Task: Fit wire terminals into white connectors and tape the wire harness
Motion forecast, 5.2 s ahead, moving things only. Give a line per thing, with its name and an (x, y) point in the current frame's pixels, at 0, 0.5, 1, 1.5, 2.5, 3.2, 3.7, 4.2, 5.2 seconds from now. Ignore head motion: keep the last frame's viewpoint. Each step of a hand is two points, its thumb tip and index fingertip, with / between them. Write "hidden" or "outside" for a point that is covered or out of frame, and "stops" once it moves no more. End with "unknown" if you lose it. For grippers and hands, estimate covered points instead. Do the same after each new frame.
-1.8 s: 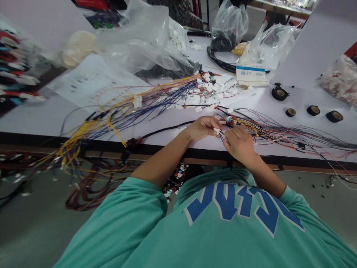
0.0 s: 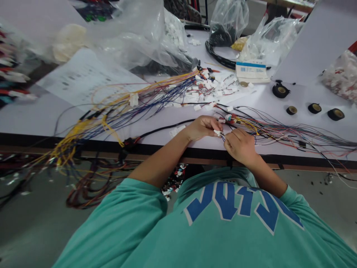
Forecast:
small white connector with wires: (217, 133) (217, 135) (217, 135) (218, 134) (219, 136) (209, 135) stops
left hand: (219, 138)/(215, 132) (219, 139)/(216, 134) (218, 139)/(217, 133) (219, 139)/(217, 133) (221, 141)/(217, 135) (210, 140)/(211, 137) stops
right hand: (227, 136)/(226, 143) (226, 137)/(227, 142) (227, 136)/(227, 142) (228, 136)/(227, 142) (222, 139)/(222, 143) (305, 138)/(300, 136) (296, 137)/(293, 135) (301, 134)/(297, 131) (302, 133)/(298, 133)

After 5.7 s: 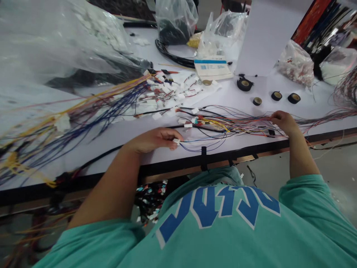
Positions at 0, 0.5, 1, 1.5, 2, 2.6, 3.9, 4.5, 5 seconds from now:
small white connector with wires: (176, 141) (175, 142) (175, 141) (176, 142) (176, 140) (177, 140) (180, 137) (179, 138) (179, 135)
left hand: (179, 147)/(180, 143) (177, 148)/(179, 142) (177, 146)/(180, 142) (179, 147)/(180, 143) (179, 148)/(180, 142) (181, 146)/(183, 141) (182, 143)/(187, 136) (181, 146)/(186, 138) (182, 140)/(185, 133)
right hand: (271, 121)/(270, 120) (271, 121)/(270, 120) (271, 121)/(264, 121) (269, 117)/(269, 117) (267, 117)/(265, 122) (266, 124)/(269, 123) (235, 130)/(239, 129) (189, 135)/(188, 139) (191, 134)/(191, 139)

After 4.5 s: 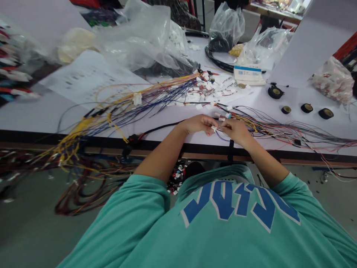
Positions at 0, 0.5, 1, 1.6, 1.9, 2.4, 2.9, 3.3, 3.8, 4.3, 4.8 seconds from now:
small white connector with wires: (214, 128) (215, 126) (216, 126) (215, 126) (216, 126) (217, 126) (216, 120) (215, 120) (216, 111) (224, 108) (220, 107)
left hand: (215, 135)/(218, 130) (217, 130)/(219, 126) (217, 130)/(218, 124) (218, 129)/(217, 125) (218, 130)/(217, 125) (220, 131)/(218, 127) (219, 124)/(217, 120) (219, 124)/(217, 119) (220, 112)/(216, 109) (229, 97)/(232, 103) (238, 112)/(235, 112)
right hand: (221, 128)/(219, 131) (224, 127)/(224, 131) (220, 126)/(220, 129) (221, 126)/(220, 129) (222, 126)/(219, 130) (222, 127)/(220, 132) (224, 132)/(225, 128) (233, 132)/(233, 131) (245, 123)/(241, 126) (251, 128)/(248, 129) (255, 130)/(250, 130)

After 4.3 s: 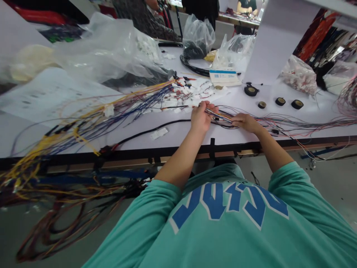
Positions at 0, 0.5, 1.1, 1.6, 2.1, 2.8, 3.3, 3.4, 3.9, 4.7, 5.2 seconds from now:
small white connector with wires: (202, 109) (198, 108) (190, 106) (190, 106) (190, 106) (252, 103) (259, 112) (258, 112) (249, 104) (234, 94) (196, 126)
multicolored wire harness with red and teal plugs: (225, 118) (229, 119) (233, 120) (234, 120) (235, 121) (242, 117) (245, 119) (245, 119) (245, 115) stops
left hand: (203, 97)/(207, 102) (214, 111)/(212, 111) (231, 129)/(231, 129) (229, 126)/(229, 129) (231, 124)/(228, 122) (253, 110)/(249, 113) (255, 115)/(250, 117) (255, 116)/(251, 117) (245, 115)/(241, 114) (234, 107)/(231, 107) (210, 129)/(206, 129)
right hand: (230, 124)/(228, 126) (236, 126)/(232, 127) (238, 127)/(238, 127) (242, 126)/(240, 127) (242, 126)/(238, 126) (253, 105)/(248, 97) (256, 107)/(254, 106) (256, 107)/(254, 106) (267, 105)/(263, 104) (253, 106)/(249, 105) (230, 137)/(221, 137)

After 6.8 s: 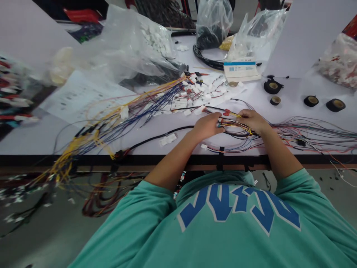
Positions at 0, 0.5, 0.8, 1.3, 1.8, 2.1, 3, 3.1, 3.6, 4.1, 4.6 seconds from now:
multicolored wire harness with red and teal plugs: (240, 123) (253, 123) (257, 124) (254, 116) (257, 115) (265, 115) (265, 129) (266, 131) (268, 131) (267, 131) (263, 130)
left hand: (222, 131)/(223, 120) (220, 125)/(222, 119) (222, 123)/(223, 121) (223, 107)/(226, 96) (211, 117)/(213, 118) (217, 129)/(222, 126) (255, 137)/(252, 139) (257, 137)/(253, 138) (259, 133)/(259, 133) (257, 132)/(258, 133) (264, 140)/(260, 136)
right hand: (236, 120)/(238, 120) (242, 116)/(245, 114) (243, 115)/(246, 113) (238, 111)/(240, 116) (242, 108)/(243, 112) (245, 102)/(247, 108) (263, 100)/(264, 97) (290, 99)/(291, 96) (279, 137)/(273, 134) (277, 138)/(271, 137) (278, 137)/(270, 136)

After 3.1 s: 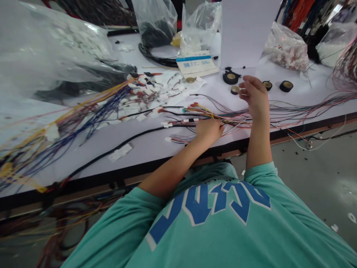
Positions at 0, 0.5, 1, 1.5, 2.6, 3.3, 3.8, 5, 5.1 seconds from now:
small white connector with wires: (168, 139) (168, 139) (168, 139) (168, 139) (168, 139) (169, 144) (154, 99) (164, 118) (164, 120)
left hand: (223, 127)/(221, 129) (222, 122)/(224, 123) (220, 122)/(223, 123) (229, 128)/(227, 125) (227, 126)/(228, 126) (169, 149)/(174, 148) (155, 95)/(158, 93) (165, 115)/(166, 113) (166, 118)/(166, 117)
right hand: (241, 83)/(241, 80) (244, 122)/(239, 121) (244, 124)/(239, 124) (245, 122)/(239, 124) (238, 124)/(233, 122) (235, 122)/(231, 125) (256, 114)/(252, 117) (238, 117)/(235, 119) (252, 110)/(246, 113)

